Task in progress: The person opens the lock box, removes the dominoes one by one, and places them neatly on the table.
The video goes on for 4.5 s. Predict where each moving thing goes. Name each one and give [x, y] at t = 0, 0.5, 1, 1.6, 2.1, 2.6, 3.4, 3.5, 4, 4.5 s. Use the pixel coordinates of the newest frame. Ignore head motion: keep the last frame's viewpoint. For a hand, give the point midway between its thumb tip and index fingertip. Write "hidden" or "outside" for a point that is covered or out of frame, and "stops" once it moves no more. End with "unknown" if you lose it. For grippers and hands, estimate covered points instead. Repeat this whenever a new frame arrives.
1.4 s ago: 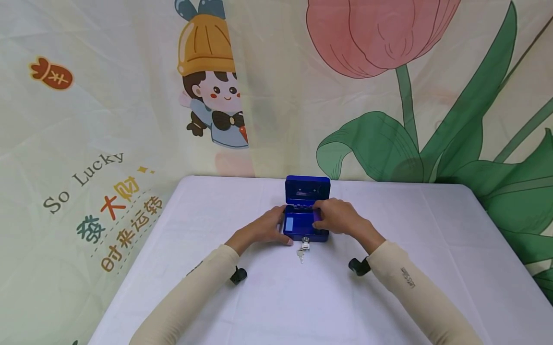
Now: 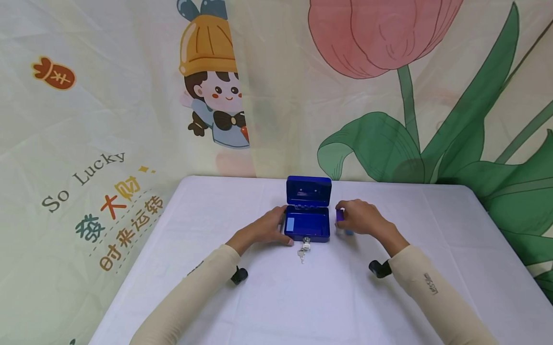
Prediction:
purple domino: [340, 216] [349, 217] [356, 220] [359, 225] stops
right hand: [321, 217] [329, 218] [337, 222] [339, 227] [339, 228] [328, 218] [281, 221] [279, 222] [276, 224] [274, 223]

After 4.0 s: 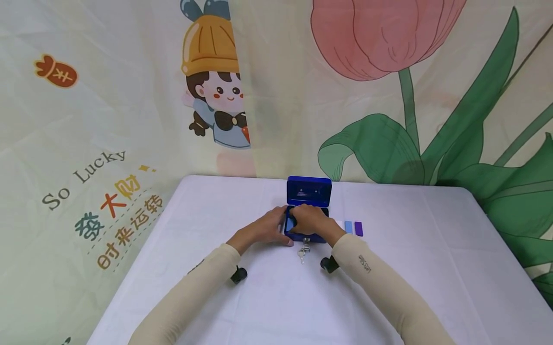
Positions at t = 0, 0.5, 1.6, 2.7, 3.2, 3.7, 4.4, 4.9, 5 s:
light blue domino: [289, 224] [290, 224] [300, 220] [326, 221] [335, 222] [345, 223] [357, 226] [365, 227] [365, 227]
right hand: [276, 224] [274, 224] [283, 220] [309, 221] [318, 223] [328, 225] [340, 226] [346, 228] [347, 228]

